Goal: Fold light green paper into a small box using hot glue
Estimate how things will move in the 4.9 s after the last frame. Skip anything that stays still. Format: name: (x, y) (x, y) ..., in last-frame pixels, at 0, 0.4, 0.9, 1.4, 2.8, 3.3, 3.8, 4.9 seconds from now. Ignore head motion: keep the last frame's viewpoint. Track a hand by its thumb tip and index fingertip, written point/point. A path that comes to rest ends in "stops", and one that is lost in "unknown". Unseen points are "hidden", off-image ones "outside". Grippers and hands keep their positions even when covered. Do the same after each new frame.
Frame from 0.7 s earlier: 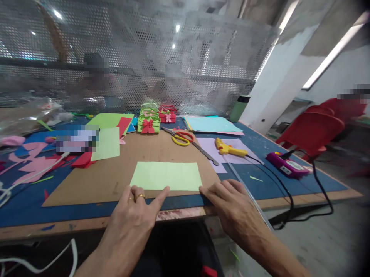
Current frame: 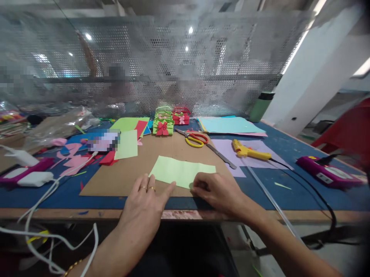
left hand: (156, 196)/(172, 182) (180, 180)/(173, 184) (179, 186)/(171, 186) (173, 184)/(169, 185) (153, 180)/(149, 179) (147, 178)/(141, 178) (145, 174)/(139, 176) (170, 194)/(180, 186)
right hand: (193, 188)/(195, 193) (193, 187)/(195, 190) (194, 187)/(195, 190) (195, 185)/(197, 192) (194, 186)/(196, 190) (194, 186)/(196, 190) (193, 185)/(197, 190) (186, 198)/(183, 192)

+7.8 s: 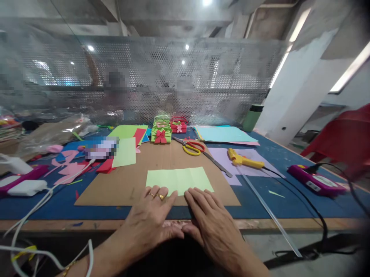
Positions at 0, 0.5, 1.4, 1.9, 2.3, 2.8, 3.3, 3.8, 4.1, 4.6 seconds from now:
creased light green paper: (179, 181) (171, 180) (168, 179) (168, 177) stops
left hand: (184, 234)/(177, 192) (166, 231)/(161, 191) (184, 216)/(182, 196) (185, 216)/(184, 196) (185, 214)/(183, 196) (185, 215)/(183, 194) (184, 214)/(183, 195) (184, 214)/(182, 197) (185, 215)/(186, 191) (185, 213)/(186, 195)
right hand: (181, 223)/(185, 193) (203, 204)/(197, 201) (192, 209)/(199, 209) (196, 187)/(197, 193) (189, 181)/(189, 183) stops

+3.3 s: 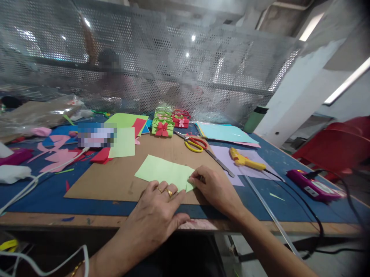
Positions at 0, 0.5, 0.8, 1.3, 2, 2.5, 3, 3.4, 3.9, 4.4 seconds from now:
left hand: (188, 215)/(187, 194) (188, 214)/(185, 196) (188, 215)/(191, 191) (188, 214)/(190, 195) (189, 214)/(191, 193) (189, 215)/(194, 191) (188, 216)/(191, 193) (190, 216)/(192, 193) (191, 185)/(191, 186) (184, 186)/(189, 186)
right hand: (192, 179)/(192, 181) (193, 180)/(193, 181) (194, 180)/(193, 181) (194, 179)/(193, 181) (196, 176)/(195, 181) (194, 197)/(195, 200) (199, 198)/(196, 198) (192, 202)/(194, 201) (189, 187)/(194, 189) (189, 187)/(196, 190)

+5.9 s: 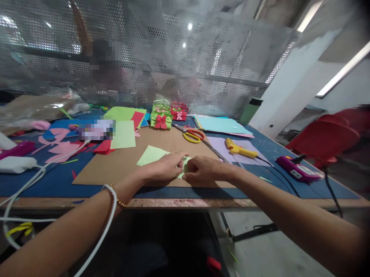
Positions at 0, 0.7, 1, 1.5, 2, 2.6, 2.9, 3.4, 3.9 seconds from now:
right hand: (184, 176)/(194, 177) (188, 176)/(196, 178) (187, 177)/(195, 177) (188, 176)/(196, 177) (189, 177)/(194, 176) (193, 176)/(195, 176) (194, 174)/(199, 173) (198, 168)/(205, 167) (208, 177)/(201, 180)

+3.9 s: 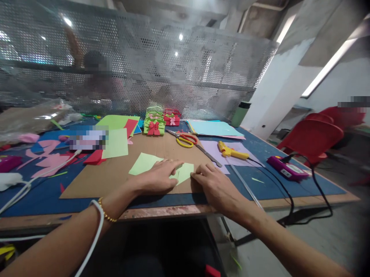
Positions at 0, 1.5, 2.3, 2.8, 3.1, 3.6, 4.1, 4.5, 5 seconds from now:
creased light green paper: (162, 168) (166, 169) (180, 179) (189, 175) (190, 175) (193, 174) stops
left hand: (175, 180)/(185, 164) (151, 207)/(145, 177) (167, 210)/(174, 199) (175, 202)/(189, 192) (183, 205)/(186, 199) (182, 183)/(183, 191) (180, 179)/(180, 185) stops
right hand: (200, 182)/(194, 185) (180, 198)/(180, 183) (184, 212)/(179, 198) (195, 202)/(192, 191) stops

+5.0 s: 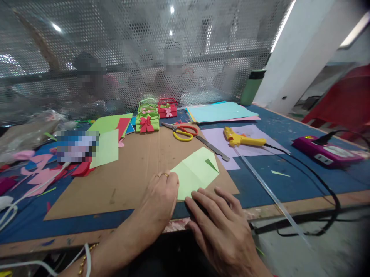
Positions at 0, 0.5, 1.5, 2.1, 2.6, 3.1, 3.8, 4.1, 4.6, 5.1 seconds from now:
left hand: (174, 183)/(177, 191) (175, 183)/(178, 189) (174, 185)/(179, 188) (176, 186)/(179, 188) (173, 194)/(178, 197) (179, 217)/(178, 195) (191, 238)/(174, 195) (204, 233)/(180, 185) (199, 256)/(182, 202) (201, 249)/(182, 201)

